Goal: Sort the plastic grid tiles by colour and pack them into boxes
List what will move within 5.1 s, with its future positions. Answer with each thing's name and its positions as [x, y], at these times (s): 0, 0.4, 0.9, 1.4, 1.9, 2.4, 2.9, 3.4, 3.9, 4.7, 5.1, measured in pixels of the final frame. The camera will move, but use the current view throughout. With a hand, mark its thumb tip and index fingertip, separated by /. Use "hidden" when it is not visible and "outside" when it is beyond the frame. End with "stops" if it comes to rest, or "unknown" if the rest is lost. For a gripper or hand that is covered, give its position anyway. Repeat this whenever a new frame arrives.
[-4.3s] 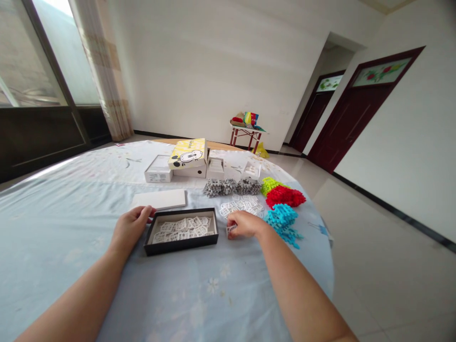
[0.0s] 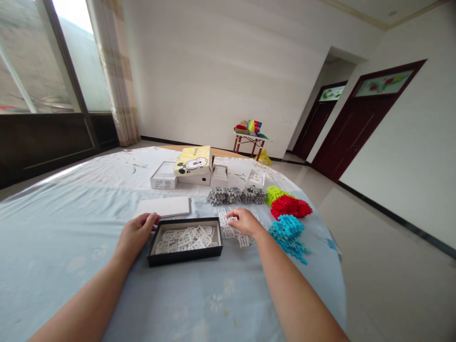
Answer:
bunch of white grid tiles: [230, 219] [225, 203] hidden hidden hidden hidden hidden hidden hidden hidden hidden
bunch of white grid tiles: hidden hidden hidden [225, 215] [226, 222] [224, 226] [224, 226] [224, 228] [230, 204] hidden hidden
right hand: [229, 223]/[226, 217] [223, 205]/[222, 197] [225, 204]/[220, 198] [221, 216]/[222, 208] [223, 230]/[221, 213] [220, 237]/[215, 219] [221, 236]/[215, 221] [224, 235]/[218, 232] [225, 205]/[224, 205] [223, 242]/[222, 235] [223, 241]/[222, 231]

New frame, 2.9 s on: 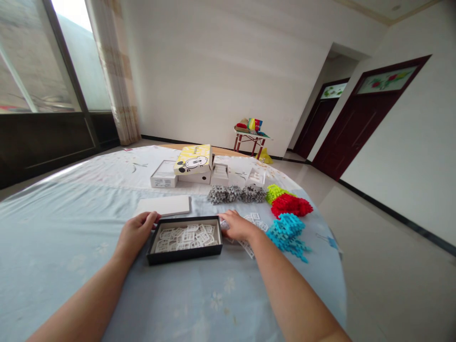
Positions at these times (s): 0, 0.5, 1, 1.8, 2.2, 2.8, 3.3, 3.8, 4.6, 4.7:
black shallow box: [185, 238] [185, 238] [185, 238] [186, 239] [181, 237] [182, 236] [195, 235] stops
bunch of white grid tiles: [224, 224] [224, 226] [230, 203] hidden hidden hidden hidden hidden hidden hidden
left hand: [158, 214]/[161, 220] [158, 214]/[161, 220] [158, 214]/[160, 220] [165, 217]/[165, 221] [161, 217]/[159, 221] [162, 217]/[158, 220] [160, 208]/[158, 204] [273, 266]/[268, 230] [249, 232]/[243, 213] [245, 228]/[241, 212]
right hand: [221, 234]/[215, 220] [224, 234]/[218, 230] [225, 204]/[224, 203] [223, 241]/[222, 233] [223, 240]/[222, 230] [230, 205]/[227, 199] [266, 201]/[263, 198] [280, 202]/[275, 199] [269, 207]/[264, 203] [268, 208]/[264, 204]

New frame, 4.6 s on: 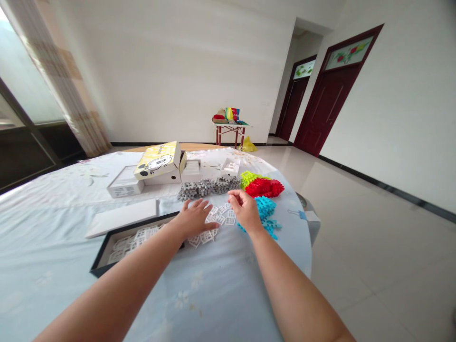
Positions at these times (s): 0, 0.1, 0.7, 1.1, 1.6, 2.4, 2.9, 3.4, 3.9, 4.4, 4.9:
black shallow box: [128, 245] [128, 245] [128, 245] [128, 245] [128, 245] [128, 245] [110, 256] [96, 263] [104, 259] [109, 257] [104, 259]
bunch of white grid tiles: hidden [208, 214] [210, 226] [189, 204] hidden hidden hidden hidden hidden hidden hidden
bunch of white grid tiles: hidden hidden hidden hidden hidden [203, 229] [208, 227] [206, 209] hidden hidden hidden
left hand: [217, 225]/[214, 208] [213, 223]/[210, 207] [206, 228]/[213, 223] [185, 203]/[194, 201] [151, 217]/[152, 211] [102, 222]/[106, 223] [111, 226]/[116, 228] [110, 230]/[116, 233] stops
right hand: [231, 197]/[228, 194] [231, 198]/[228, 195] [225, 203]/[221, 201] [226, 204]/[222, 201] [223, 206]/[220, 204] [200, 240]/[197, 225] [204, 235]/[201, 224] [202, 216]/[198, 206] [199, 199]/[195, 192] [231, 227]/[224, 214] [229, 224]/[221, 207]

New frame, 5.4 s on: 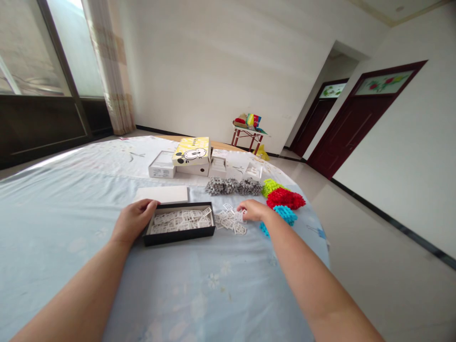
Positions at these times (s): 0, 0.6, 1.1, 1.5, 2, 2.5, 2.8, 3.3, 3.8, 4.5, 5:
bunch of white grid tiles: [241, 214] [223, 198] hidden hidden hidden hidden hidden hidden hidden hidden hidden
bunch of white grid tiles: hidden hidden [223, 219] [221, 213] [221, 217] [222, 220] [221, 221] [221, 220] [222, 220] [222, 199] hidden
right hand: [244, 219]/[237, 214] [216, 201]/[216, 197] [224, 204]/[223, 198] [216, 219]/[218, 207] [217, 225]/[217, 213] [220, 223]/[219, 215] [221, 223]/[218, 219] [222, 225]/[221, 222] [223, 226]/[219, 221] [213, 202]/[211, 195] [223, 196]/[217, 192]

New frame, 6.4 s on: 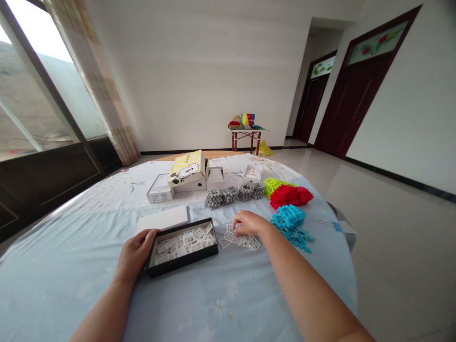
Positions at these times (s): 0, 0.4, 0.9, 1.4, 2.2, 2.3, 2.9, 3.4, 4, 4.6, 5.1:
bunch of white grid tiles: [237, 227] [235, 218] hidden hidden hidden hidden hidden hidden hidden hidden hidden
bunch of white grid tiles: hidden hidden [230, 237] [227, 236] [227, 236] [227, 236] [229, 239] [230, 239] [229, 225] hidden hidden
right hand: [238, 235]/[233, 230] [233, 222]/[230, 218] [218, 218]/[215, 209] [223, 249]/[223, 231] [224, 245]/[221, 233] [225, 246]/[222, 234] [228, 251]/[224, 239] [229, 251]/[226, 238] [228, 229]/[233, 225] [239, 236]/[238, 225] [246, 253]/[242, 238]

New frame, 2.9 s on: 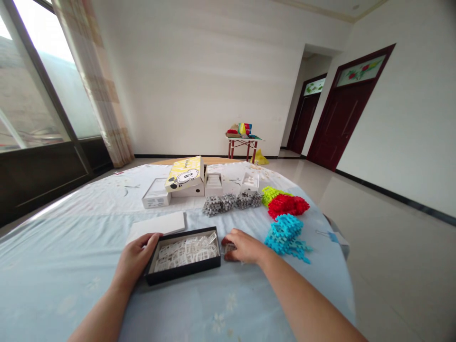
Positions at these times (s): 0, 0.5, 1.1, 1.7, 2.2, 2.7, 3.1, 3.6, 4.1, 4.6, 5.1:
bunch of white grid tiles: [228, 248] [229, 248] [229, 233] hidden hidden hidden hidden hidden hidden hidden hidden
bunch of white grid tiles: hidden hidden [247, 255] [247, 255] [245, 249] [246, 245] [228, 222] hidden hidden hidden hidden
white grid tile: hidden hidden [258, 263] [258, 263] [258, 263] [258, 263] [258, 263] [258, 263] [260, 263] [232, 258] [202, 238]
white grid tile: hidden hidden [235, 255] [235, 255] [235, 255] [235, 255] [235, 255] [235, 255] [235, 255] [237, 262] [211, 235]
right hand: [227, 260]/[223, 248] [228, 261]/[224, 246] [228, 237]/[232, 233] [239, 244]/[237, 233] [245, 263]/[241, 246] [244, 256]/[239, 248] [222, 225]/[222, 218] [213, 231]/[210, 224] [265, 270]/[258, 260] [234, 264]/[230, 255] [209, 236]/[213, 229]

